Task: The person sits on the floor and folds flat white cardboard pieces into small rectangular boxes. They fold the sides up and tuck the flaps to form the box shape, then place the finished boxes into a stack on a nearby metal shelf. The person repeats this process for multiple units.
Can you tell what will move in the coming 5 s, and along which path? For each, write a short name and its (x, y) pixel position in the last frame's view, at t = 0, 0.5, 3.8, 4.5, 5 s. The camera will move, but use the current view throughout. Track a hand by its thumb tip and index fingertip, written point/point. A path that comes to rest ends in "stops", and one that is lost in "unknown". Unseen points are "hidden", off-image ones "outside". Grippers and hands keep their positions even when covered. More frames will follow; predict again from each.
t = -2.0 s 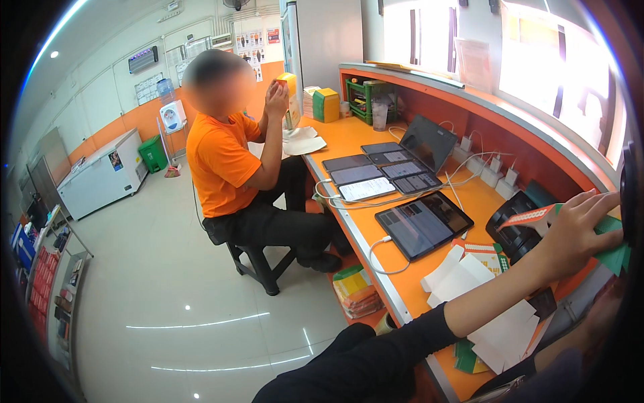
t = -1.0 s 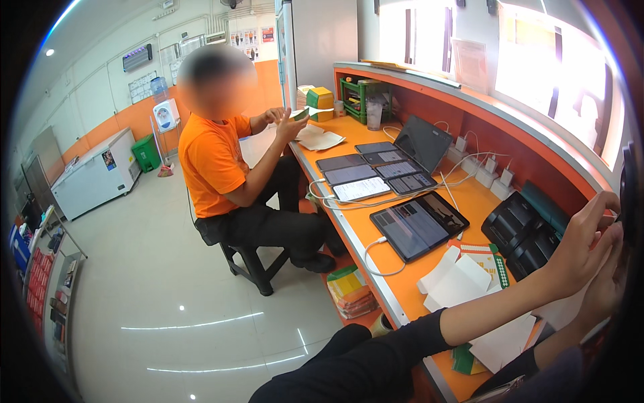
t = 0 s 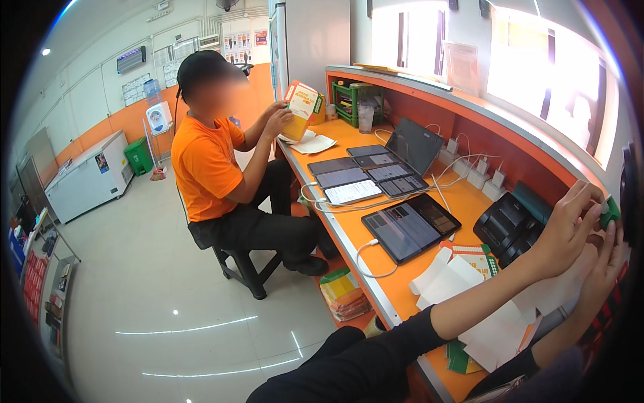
printed cardboard food box: (565, 284) (571, 282) (560, 280) (568, 242) (555, 236)
left hand: (597, 208)/(599, 207) (598, 212)/(600, 209) (596, 232)/(595, 224) (564, 182)/(560, 155) (560, 179)/(548, 152)
right hand: (608, 232)/(609, 217) (611, 236)/(612, 220) (614, 245)/(610, 235) (589, 219)/(594, 198) (588, 223)/(585, 229)

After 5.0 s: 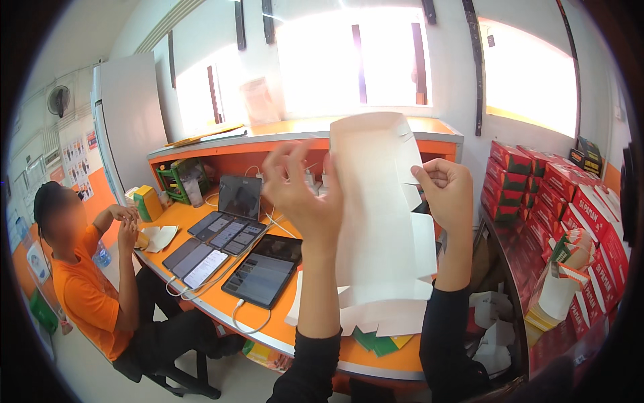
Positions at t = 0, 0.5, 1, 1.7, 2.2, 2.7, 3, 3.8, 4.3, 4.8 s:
printed cardboard food box: (380, 207) (386, 174) (384, 190) (385, 196) (379, 197) (377, 196) (386, 196) (399, 191) (415, 159) (409, 158)
left hand: (353, 161)/(326, 147) (415, 199)/(405, 192) (404, 184)/(399, 179) (399, 186)/(395, 175) (398, 185)/(394, 173) (398, 181)/(398, 170) (405, 180)/(393, 165) (357, 169)/(352, 164) (362, 169)/(362, 168) (344, 159)/(348, 163)
right hand: (416, 170)/(417, 176) (422, 164)/(421, 168) (418, 172)/(413, 166) (414, 175)/(411, 169) (415, 179)/(412, 171) (413, 182)/(412, 175) (414, 189)/(419, 176) (457, 188)/(467, 182) (384, 186)/(383, 174) (385, 188)/(380, 181)

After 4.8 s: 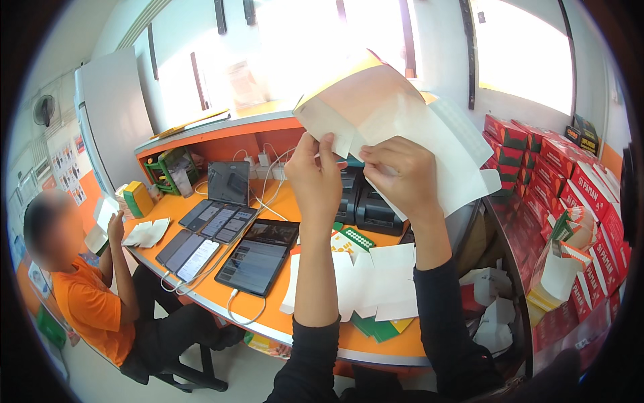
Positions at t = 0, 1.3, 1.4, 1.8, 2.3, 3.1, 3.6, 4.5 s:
printed cardboard food box: (397, 129) (409, 128) (413, 129) (417, 139) (415, 148) (399, 167) (195, 290) (305, 385)
left hand: (326, 134)/(332, 138) (353, 152)/(354, 143) (354, 152)/(356, 143) (354, 146)/(355, 138) (349, 150)/(352, 143) (339, 171)/(335, 153) (174, 339)/(161, 337) (280, 394)/(276, 395)
right hand: (373, 163)/(367, 156) (376, 146)/(373, 138) (376, 146)/(374, 139) (378, 148)/(378, 140) (375, 147)/(376, 131) (378, 172)/(378, 151) (188, 346)/(175, 340) (287, 395)/(283, 391)

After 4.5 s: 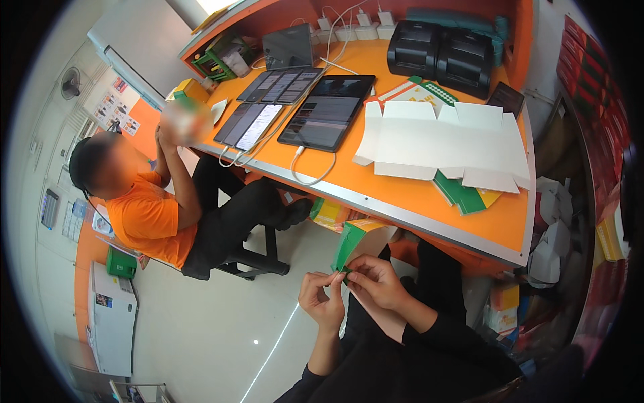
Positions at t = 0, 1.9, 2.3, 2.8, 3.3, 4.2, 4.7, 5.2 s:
printed cardboard food box: (370, 264) (353, 294) (304, 294) (309, 263) (318, 282) (347, 290) (355, 294) (358, 290)
left hand: (341, 274)/(337, 274) (326, 278)/(317, 260) (301, 280)/(299, 268) (268, 278)/(267, 268) (275, 276)/(273, 261) (335, 268)/(338, 268) (348, 275)/(349, 274) (351, 274)/(350, 272)
right hand: (349, 275)/(345, 271) (335, 279)/(330, 272) (348, 263)/(345, 244) (358, 270)/(354, 256) (353, 309)/(363, 282) (363, 265)/(367, 261) (365, 263)/(371, 259) (366, 260)/(371, 258)

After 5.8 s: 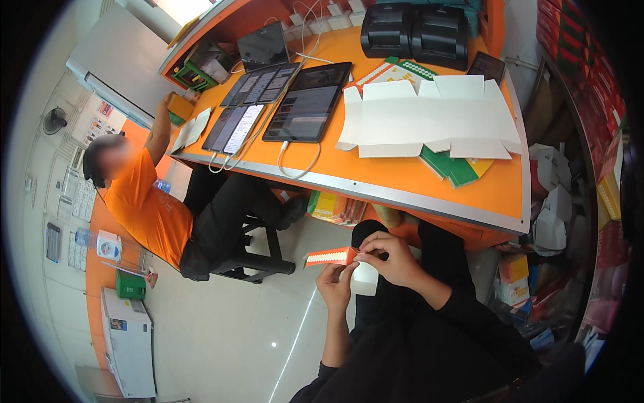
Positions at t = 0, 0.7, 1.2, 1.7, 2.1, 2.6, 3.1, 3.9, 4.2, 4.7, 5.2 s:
printed cardboard food box: (352, 268) (346, 267) (345, 269) (343, 268) (339, 271) (330, 273) (341, 272) (347, 264) (351, 256) (353, 262) (365, 259)
left hand: (353, 264)/(349, 259) (350, 265)/(342, 259) (350, 267)/(344, 261) (349, 269)/(341, 265) (345, 275)/(339, 271) (342, 274)/(337, 269) (349, 271)/(343, 265) (356, 266)/(351, 254) (358, 274)/(348, 252) (317, 267)/(313, 256) (329, 276)/(324, 264)
right hand: (359, 258)/(361, 254) (358, 258)/(361, 254) (357, 266)/(358, 261) (359, 267)/(359, 262) (358, 270)/(359, 266) (359, 272)/(357, 266) (360, 270)/(360, 263) (363, 266)/(364, 257) (363, 257)/(379, 237) (364, 258)/(373, 246) (349, 268)/(353, 260)

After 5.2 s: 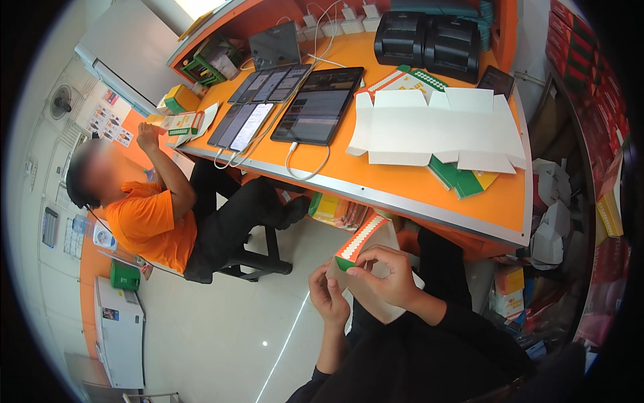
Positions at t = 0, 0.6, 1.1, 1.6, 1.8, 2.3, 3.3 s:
printed cardboard food box: (367, 264) (380, 258) (379, 255) (378, 256) (378, 256) (376, 259) (390, 261)
left hand: (331, 278)/(326, 266) (345, 281)/(343, 268) (351, 279)/(348, 268) (351, 280)/(346, 268) (352, 280)/(349, 270) (347, 278)/(343, 273) (355, 277)/(350, 271)

